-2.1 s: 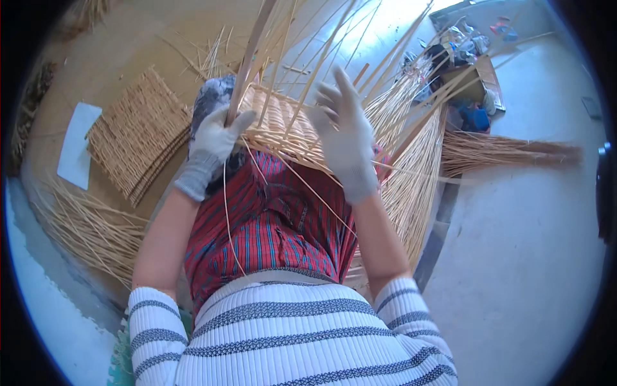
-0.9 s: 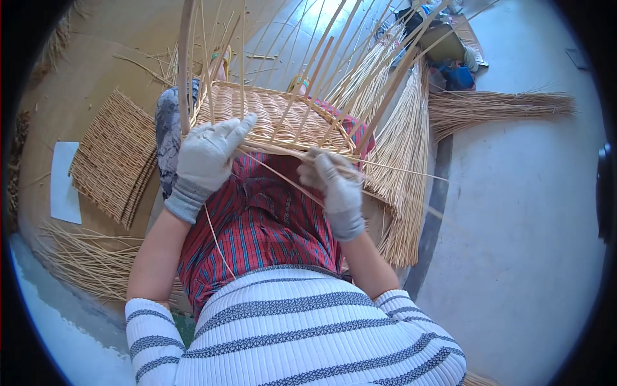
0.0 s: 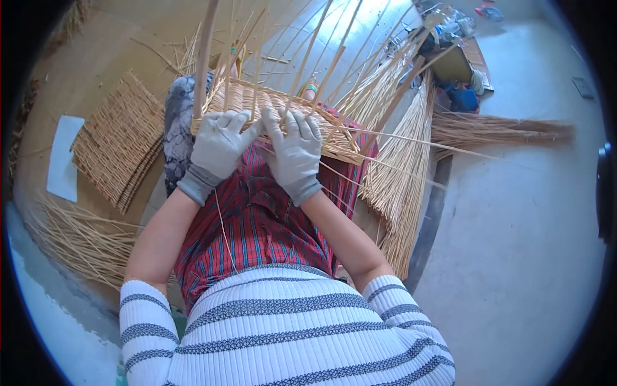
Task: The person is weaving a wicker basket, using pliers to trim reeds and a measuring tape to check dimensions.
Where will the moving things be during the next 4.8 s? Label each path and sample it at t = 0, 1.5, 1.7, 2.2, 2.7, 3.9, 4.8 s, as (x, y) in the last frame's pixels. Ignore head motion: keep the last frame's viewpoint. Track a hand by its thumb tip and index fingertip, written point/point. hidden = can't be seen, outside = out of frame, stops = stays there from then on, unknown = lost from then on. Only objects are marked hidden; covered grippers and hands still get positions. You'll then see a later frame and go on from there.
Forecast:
wicker basket with upright stakes: (275, 118) (288, 119) (276, 113) (264, 109) (272, 115) (280, 116) (287, 122)
left hand: (245, 136)/(267, 116) (274, 164)/(287, 132) (276, 152)/(289, 120) (293, 153)/(310, 132) (290, 147)/(302, 126) (294, 151)/(318, 131) (322, 158)/(322, 142)
right hand: (266, 139)/(277, 107) (327, 161)/(305, 166) (333, 129)/(330, 116) (281, 19)/outside (325, 123)/(330, 115) (351, 159)/(359, 138) (375, 147)/(378, 135)

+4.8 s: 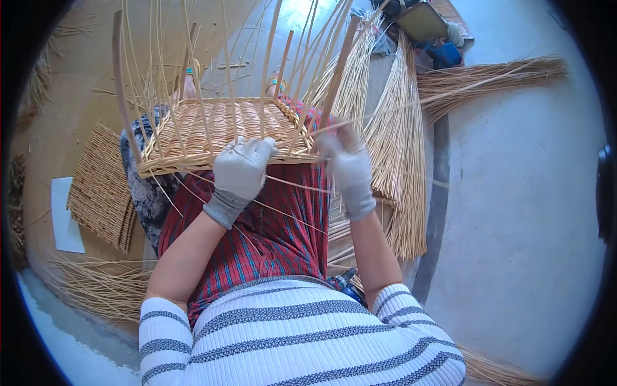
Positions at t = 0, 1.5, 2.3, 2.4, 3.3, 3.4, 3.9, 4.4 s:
wicker basket with upright stakes: (229, 133) (227, 143) (227, 145) (230, 144) (219, 128) stops
long single reed: hidden hidden (124, 267) (114, 262) (379, 200) (377, 200) (373, 219) (354, 223)
left hand: (274, 159)/(269, 143) (165, 256)/(155, 258) (147, 266)/(147, 265) (137, 259)/(139, 255) (272, 178)/(278, 164) (275, 185)/(276, 178) (278, 207)/(268, 202) (283, 205)/(280, 199)
right hand: (326, 133)/(329, 118) (312, 164)/(325, 112) (302, 161)/(328, 114) (305, 164)/(333, 118) (332, 185)/(332, 176) (325, 185)/(326, 178) (317, 199)/(321, 192) (311, 198)/(307, 194)

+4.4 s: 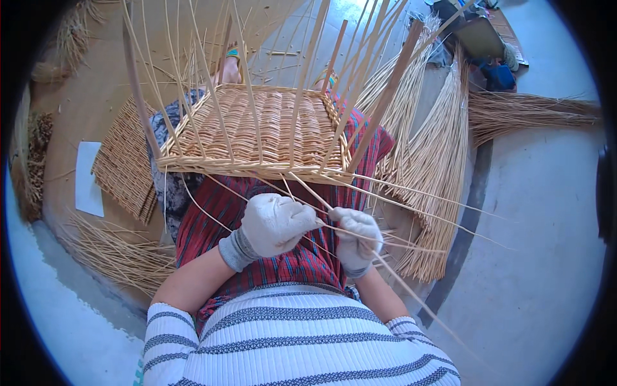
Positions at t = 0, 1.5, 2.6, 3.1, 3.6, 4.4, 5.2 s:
wicker basket with upright stakes: (255, 130) (255, 133) (279, 125) (290, 120) (274, 172) (268, 134) (291, 136)
left hand: (314, 228)/(312, 222) (312, 179)/(328, 160) (337, 172)/(345, 136) (336, 177)/(337, 160) (287, 290)/(277, 266) (198, 166)/(192, 153) (204, 158)/(199, 151)
right hand: (346, 226)/(342, 222) (380, 150)/(389, 121) (352, 183)/(353, 159) (341, 135)/(349, 97) (331, 182)/(339, 157) (267, 180)/(275, 168) (210, 109)/(205, 66)

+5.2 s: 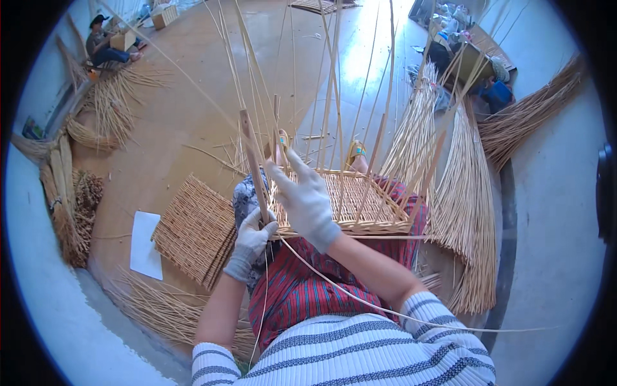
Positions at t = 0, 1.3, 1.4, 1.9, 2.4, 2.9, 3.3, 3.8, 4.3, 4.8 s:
wicker basket with upright stakes: (342, 203) (338, 201) (336, 198) (327, 198) (325, 199) (326, 200) (329, 203) (335, 200) (343, 197) (369, 204)
bunch of reed ends: hidden hidden hidden hidden hidden hidden hidden (414, 202) (414, 202) (417, 214)
left hand: (278, 225)/(274, 220) (289, 218)/(269, 225) (284, 218)/(268, 224) (289, 213)/(270, 225) (289, 232)/(269, 219) (294, 223)/(267, 215) (293, 210)/(263, 202) (310, 218)/(311, 190) (298, 215)/(302, 190) (361, 226)/(363, 202)
right hand: (287, 187)/(283, 156) (295, 168)/(294, 140) (278, 175)/(273, 144) (300, 210)/(299, 194) (329, 240)/(333, 216) (312, 168)/(301, 136) (334, 224)/(336, 194) (324, 217)/(344, 182) (316, 211)/(330, 190) (414, 244)/(417, 237)

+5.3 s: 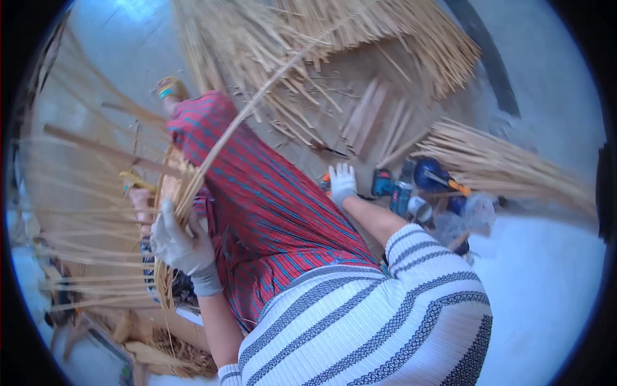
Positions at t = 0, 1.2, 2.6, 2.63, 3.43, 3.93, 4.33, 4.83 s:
wicker basket with upright stakes: (174, 207) (157, 239) (157, 244) (157, 244) (160, 239) (164, 231) (171, 218) (169, 266)
orange-handled pliers: (327, 179) (187, 238) (195, 251) (189, 248) (182, 268) (204, 206) (257, 149) (215, 95)
bunch of reed ends: (241, 116) (247, 329) (235, 314) (242, 320) (188, 316) hidden hidden hidden
left hand: (192, 208)/(165, 199) (220, 307)/(203, 301) (237, 343)/(222, 343) (244, 348)/(230, 351) (196, 321)/(186, 320) (230, 335)/(226, 344) (188, 186)/(165, 165) (192, 360)/(167, 335)
right hand: (332, 189)/(333, 169) (208, 237)/(168, 218) (204, 250)/(180, 240) (198, 244)/(175, 239) (196, 264)/(168, 258) (207, 224)/(202, 200) (242, 157)/(237, 150) (197, 121)/(195, 106)

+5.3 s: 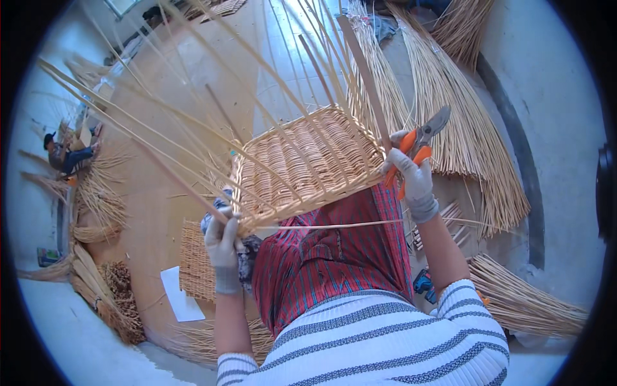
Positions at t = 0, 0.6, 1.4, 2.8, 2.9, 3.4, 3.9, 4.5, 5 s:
wicker basket with upright stakes: (304, 166) (291, 192) (287, 191) (266, 205) (271, 202) (286, 186) (267, 193) (265, 193) (273, 190)
orange-handled pliers: (416, 145) (374, 162) (278, 231) (373, 137) (387, 147) (370, 163) (273, 241) (269, 242) hidden
thin reed end: (333, 226) (333, 226) (325, 273) hidden hidden hidden hidden hidden hidden
pair of long reed ends: hidden hidden hidden (297, 253) (297, 253) (252, 258) (282, 291) (289, 272) (300, 222)
left hand: (233, 222)/(231, 212) (241, 233)/(236, 224) (284, 271)/(285, 264) (189, 255)/(196, 236) (203, 259)/(212, 244) (261, 248)/(254, 233) (276, 275)/(277, 263) (275, 271)/(278, 254) (271, 261)/(272, 243)
right hand: (396, 155)/(396, 143) (356, 169)/(358, 162) (287, 241)/(290, 220) (362, 144)/(361, 139) (371, 156)/(369, 148) (358, 170)/(365, 153) (281, 247)/(277, 226) (276, 247)/(278, 231) (287, 265)/(281, 246)

